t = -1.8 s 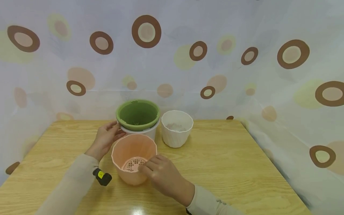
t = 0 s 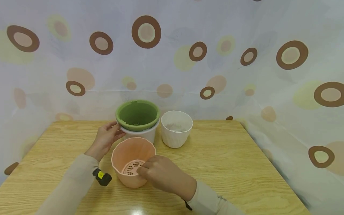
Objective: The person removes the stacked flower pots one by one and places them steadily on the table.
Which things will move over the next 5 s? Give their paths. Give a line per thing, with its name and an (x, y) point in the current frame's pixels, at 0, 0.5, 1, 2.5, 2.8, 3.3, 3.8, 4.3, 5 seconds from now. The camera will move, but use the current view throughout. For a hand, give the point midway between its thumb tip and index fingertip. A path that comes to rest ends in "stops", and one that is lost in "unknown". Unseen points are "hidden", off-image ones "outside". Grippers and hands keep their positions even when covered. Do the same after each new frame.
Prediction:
right hand: (148, 171) (141, 169) (138, 158) (145, 123) (145, 123) (144, 126) (143, 127) stops

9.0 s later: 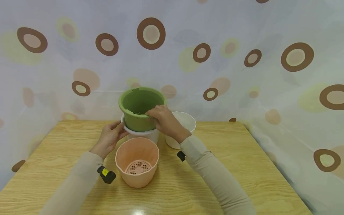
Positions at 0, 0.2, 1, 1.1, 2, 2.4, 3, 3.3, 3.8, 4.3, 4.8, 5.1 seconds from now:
green plastic flower pot: (142, 109) (142, 108) (142, 105) (143, 104) (144, 104) (146, 104) (150, 106) (153, 109) (161, 114) (171, 119) (179, 128) (185, 132)
right hand: (151, 118) (151, 117) (153, 112) (153, 112) (154, 111) (156, 111) (160, 113) (164, 116) (172, 122) (181, 127) (191, 137) (199, 140)

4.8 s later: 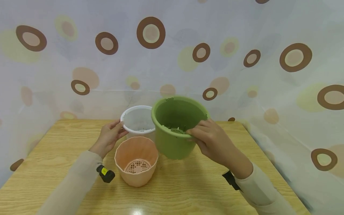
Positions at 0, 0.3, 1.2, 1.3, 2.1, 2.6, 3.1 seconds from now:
green plastic flower pot: (178, 127) (185, 131) (189, 151) (189, 154) (186, 155) stops
right hand: (191, 137) (198, 140) (200, 162) (200, 163) (196, 165) (195, 164) (194, 164)

